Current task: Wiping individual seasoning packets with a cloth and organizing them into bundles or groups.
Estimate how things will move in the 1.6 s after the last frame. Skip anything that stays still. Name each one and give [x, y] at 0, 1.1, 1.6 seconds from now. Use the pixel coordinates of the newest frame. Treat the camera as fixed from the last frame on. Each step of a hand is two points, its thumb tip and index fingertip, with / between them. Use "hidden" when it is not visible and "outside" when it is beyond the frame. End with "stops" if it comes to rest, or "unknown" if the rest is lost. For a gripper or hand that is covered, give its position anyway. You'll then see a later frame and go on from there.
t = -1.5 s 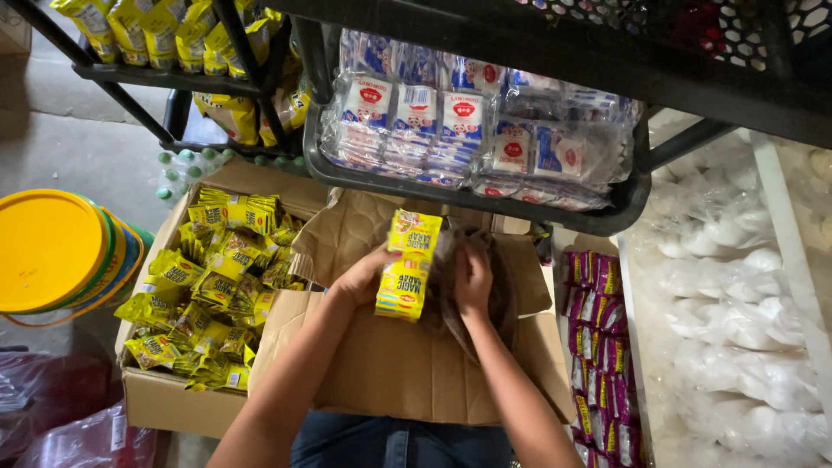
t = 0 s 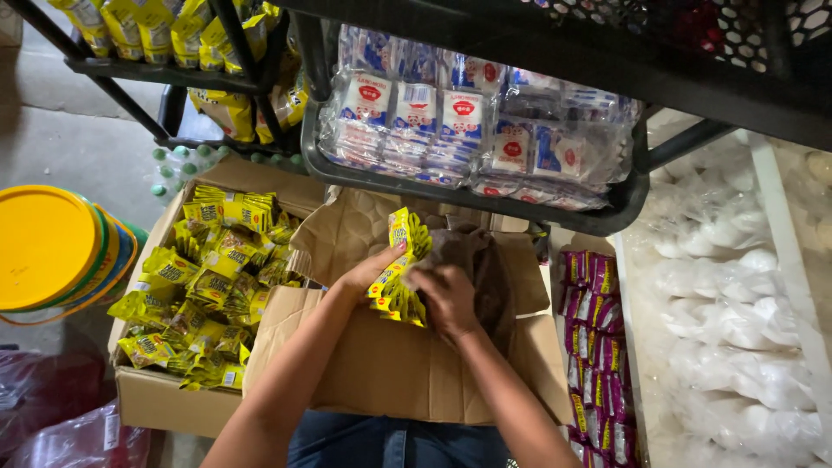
right hand: [428, 281]/[414, 273] [428, 275]/[420, 260] [435, 265]/[431, 247]

